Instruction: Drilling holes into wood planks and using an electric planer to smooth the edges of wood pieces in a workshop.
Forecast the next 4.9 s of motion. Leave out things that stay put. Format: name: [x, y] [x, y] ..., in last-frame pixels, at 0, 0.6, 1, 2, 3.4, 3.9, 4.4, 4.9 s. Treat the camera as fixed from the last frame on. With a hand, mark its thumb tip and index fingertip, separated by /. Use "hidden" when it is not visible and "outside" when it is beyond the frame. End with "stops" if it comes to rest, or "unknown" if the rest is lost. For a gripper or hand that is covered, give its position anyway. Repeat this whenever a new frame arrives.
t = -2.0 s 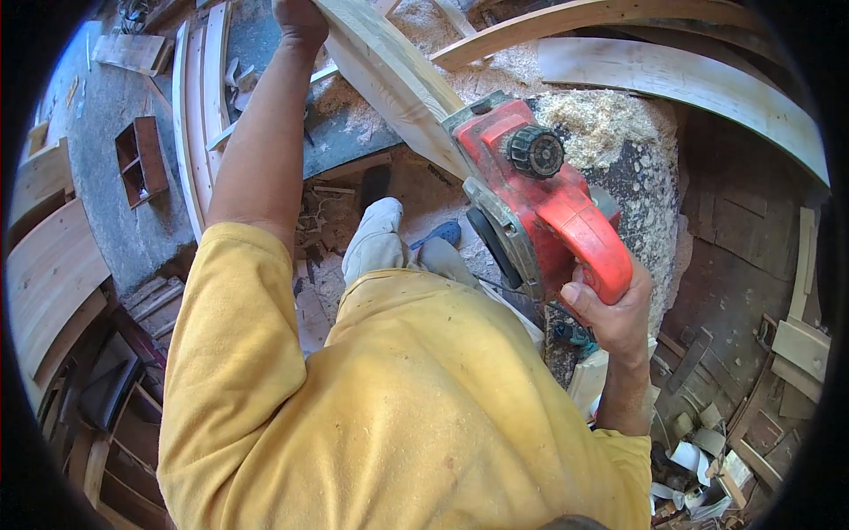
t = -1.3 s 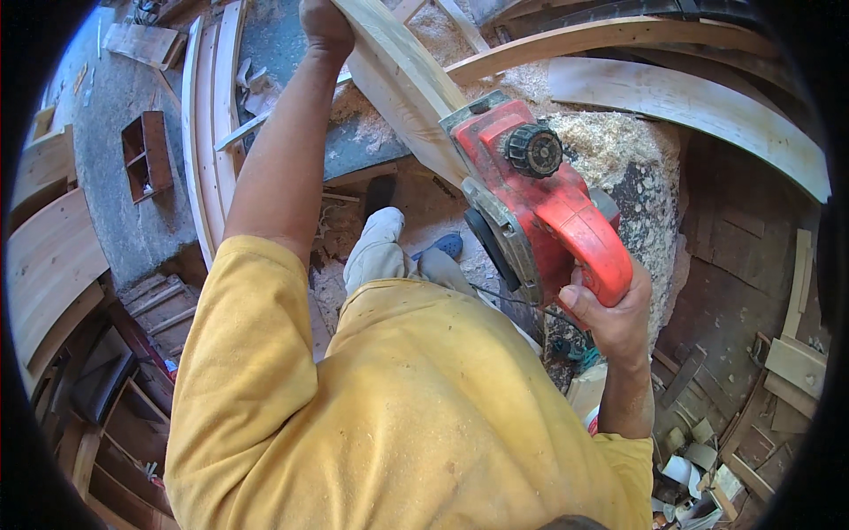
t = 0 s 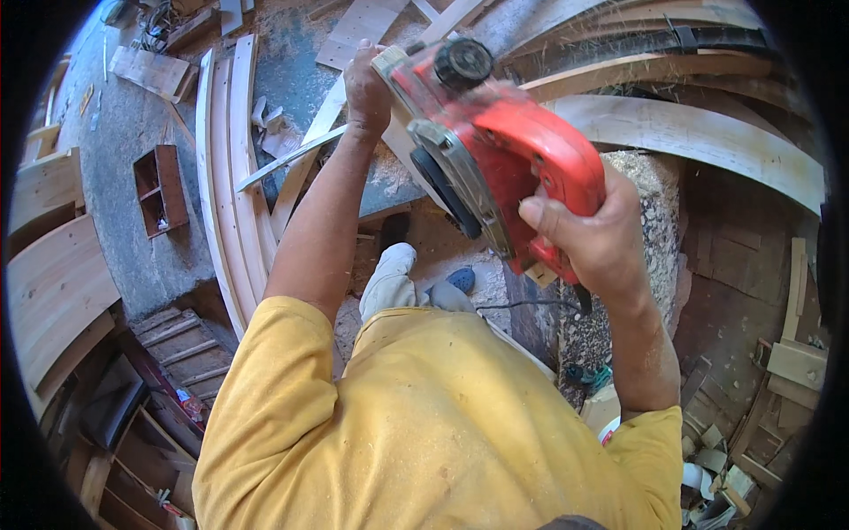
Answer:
red electric planer: [494, 156] [437, 75] [590, 187] [627, 216] [665, 233] [646, 230] stops
pale rectangular wooden board: [409, 148] [467, 187] [421, 174] [459, 195] [539, 101] [471, 85] [476, 95] [479, 116]
left hand: [389, 51]/[396, 51] [394, 54]/[390, 42] [315, 69]/[344, 62] [383, 86]/[388, 83] [236, 146]/[285, 67] [521, 148]/[478, 110] [521, 181]/[479, 145] [506, 201]/[493, 169]
right hand: [529, 205]/[534, 166] [521, 60]/[498, 54] [665, 234]/[660, 210] [652, 223]/[664, 220] [669, 250]/[657, 220] [588, 209]/[582, 166] [524, 147]/[537, 101] [526, 197]/[545, 152]

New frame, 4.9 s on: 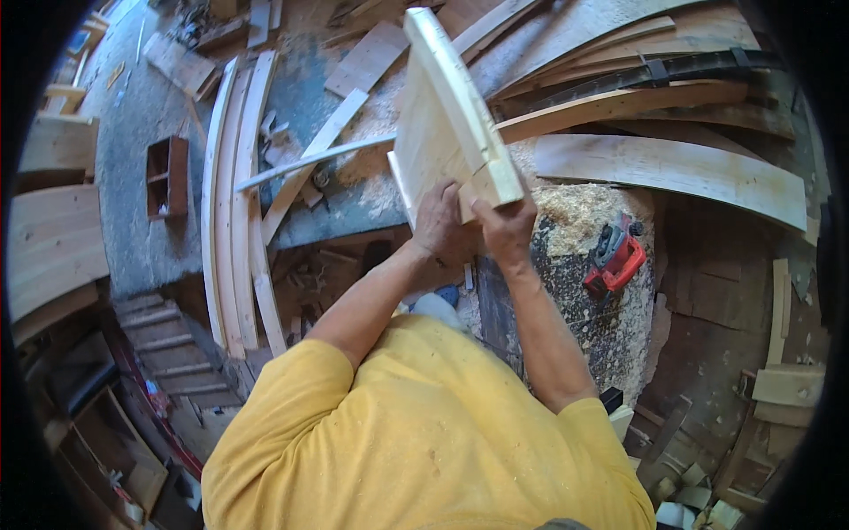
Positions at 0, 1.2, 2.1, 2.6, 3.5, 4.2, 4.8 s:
red electric planer: [613, 260] [613, 260] [614, 260] [608, 293] [539, 287] [535, 270] [534, 262]
pale rectangular wooden board: [444, 132] [442, 172] [412, 163] [425, 162] [431, 156] stops
left hand: [469, 216]/[456, 184] [404, 61]/[407, 69] [362, 41]/[383, 49] [367, 37]/[379, 48] [380, 40]/[394, 48] [382, 44]/[396, 48] [385, 43]/[406, 44]
right hand: [476, 199]/[496, 161] [473, 266]/[494, 248] [627, 262]/[630, 263] [633, 296]/[630, 290] [559, 346]/[569, 323] [555, 332]/[564, 309] [556, 324]/[564, 301]

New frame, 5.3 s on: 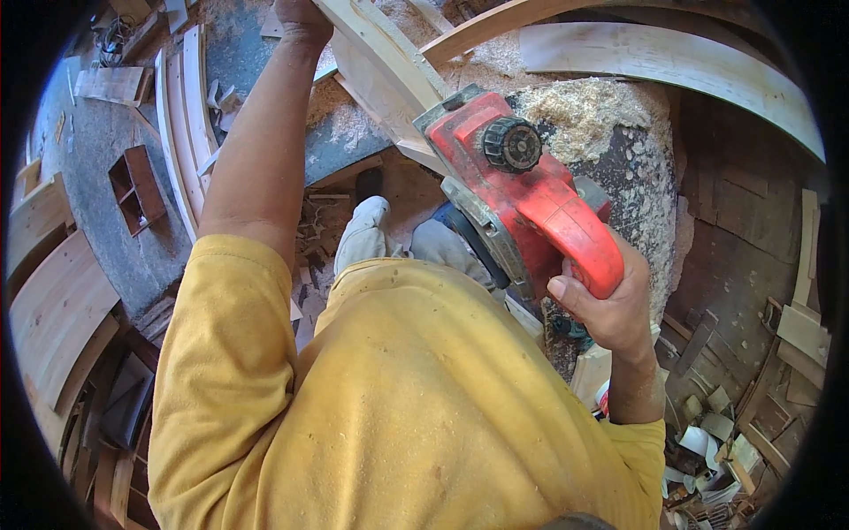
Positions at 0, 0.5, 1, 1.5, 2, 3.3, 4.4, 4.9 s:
red electric planer: [519, 193] [510, 189] [500, 179] [492, 162] [462, 114] [400, 52] outside [513, 0]
pale rectangular wooden board: [383, 73] [381, 73] [374, 71] [376, 69] [365, 62] [363, 85] [415, 115] [395, 92]
right hand: [553, 284]/[563, 244] [546, 279]/[557, 237] [541, 273]/[550, 223] [535, 252]/[542, 193] [507, 194]/[511, 134] [439, 96]/[453, 60] outside [584, 0]/outside

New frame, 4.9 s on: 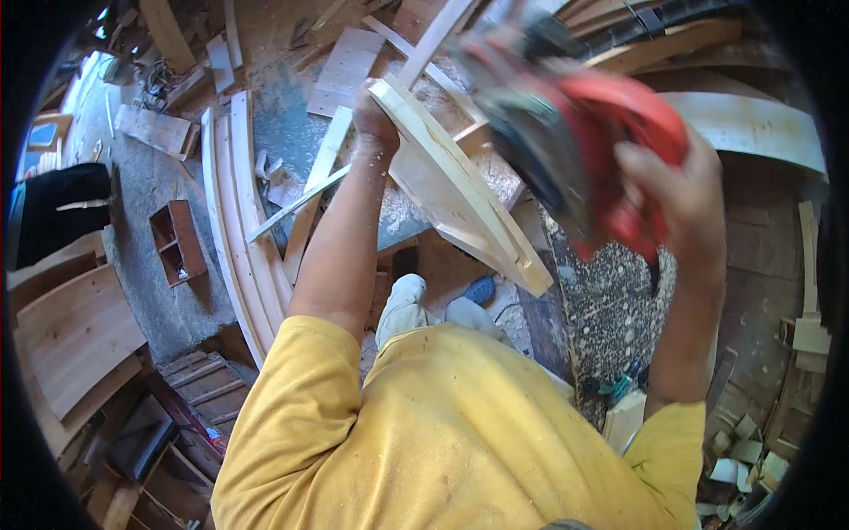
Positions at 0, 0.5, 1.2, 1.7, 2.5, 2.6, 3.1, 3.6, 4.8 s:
red electric planer: [577, 146] [633, 338] [569, 306] [558, 284] [524, 243] [514, 231] [474, 186] [438, 132] [657, 251]
pale rectangular wooden board: [454, 185] [446, 179] [441, 167] [433, 162] [425, 153] [419, 153] [408, 174] [483, 235] [447, 234]
left hand: [365, 82]/[387, 79] [357, 68]/[380, 65] [365, 61]/[386, 55] [354, 67]/[371, 64] [368, 74]/[387, 72] [363, 76]/[382, 74] [378, 81]/[393, 81] [366, 79]/[397, 79] [424, 240]/[412, 213]
right hand: [624, 152]/[617, 126] [648, 354]/[653, 343] [597, 370]/[605, 341] [589, 351]/[598, 321] [560, 309]/[565, 270] [550, 296]/[553, 251] [506, 228]/[509, 183] [426, 91]/[426, 84] [664, 240]/[665, 239]

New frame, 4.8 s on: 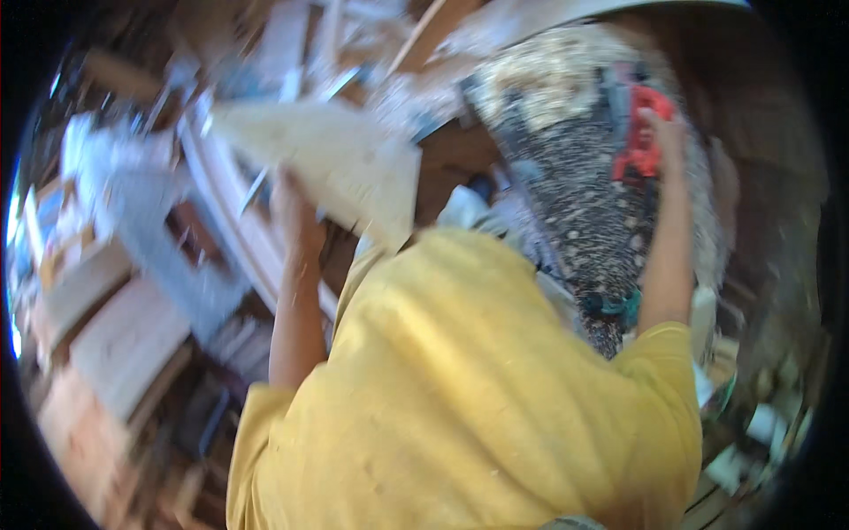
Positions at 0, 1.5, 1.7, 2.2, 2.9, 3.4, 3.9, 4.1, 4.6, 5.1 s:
red electric planer: [637, 126] [638, 132] [638, 132] [627, 106] [619, 149] [458, 261] [431, 242] [414, 237] [392, 228] [385, 224]
pale rectangular wooden board: [332, 162] [304, 148] [305, 144] [315, 131] [315, 130] [340, 129] [342, 121] [338, 120] stops
left hand: [303, 175]/[295, 156] [361, 162]/[336, 150] [350, 148]/[338, 144] [314, 134]/[335, 138] [250, 89]/[256, 95] [220, 72]/[232, 64] [212, 73]/[225, 72] [215, 74]/[228, 69] [218, 75]/[227, 74] [218, 75]/[223, 77]
right hand: [640, 111]/[645, 111] [396, 216]/[388, 181] [394, 218]/[388, 181] [626, 110]/[648, 98] [630, 135]/[632, 137] [502, 326]/[516, 302] [473, 311]/[483, 280] [461, 304]/[468, 271] [442, 296]/[446, 258] [435, 294]/[441, 255]

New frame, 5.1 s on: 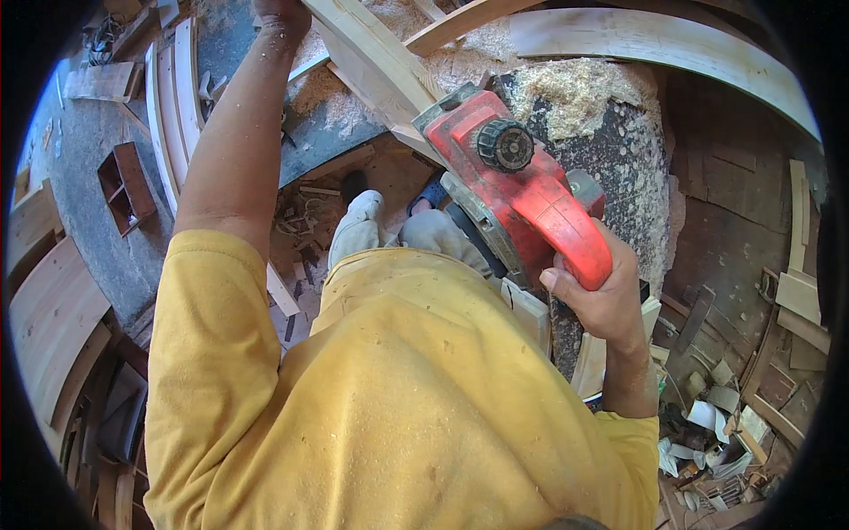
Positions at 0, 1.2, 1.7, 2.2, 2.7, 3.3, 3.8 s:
red electric planer: [513, 192] [455, 126] [402, 68] [483, 4] [620, 138] [611, 133] [626, 144]
pale rectangular wooden board: [375, 66] [352, 43] [327, 29] [328, 97] [375, 96] [387, 119] [352, 102]
left hand: outside outside outside outside [319, 46]/[303, 51] [416, 161]/[368, 146] [351, 109]/[334, 102]
right hand: [547, 275]/[557, 237] [507, 214]/[515, 164] [452, 120]/[465, 80] outside [621, 125]/[620, 119] [615, 130]/[622, 124] [555, 147]/[542, 152]

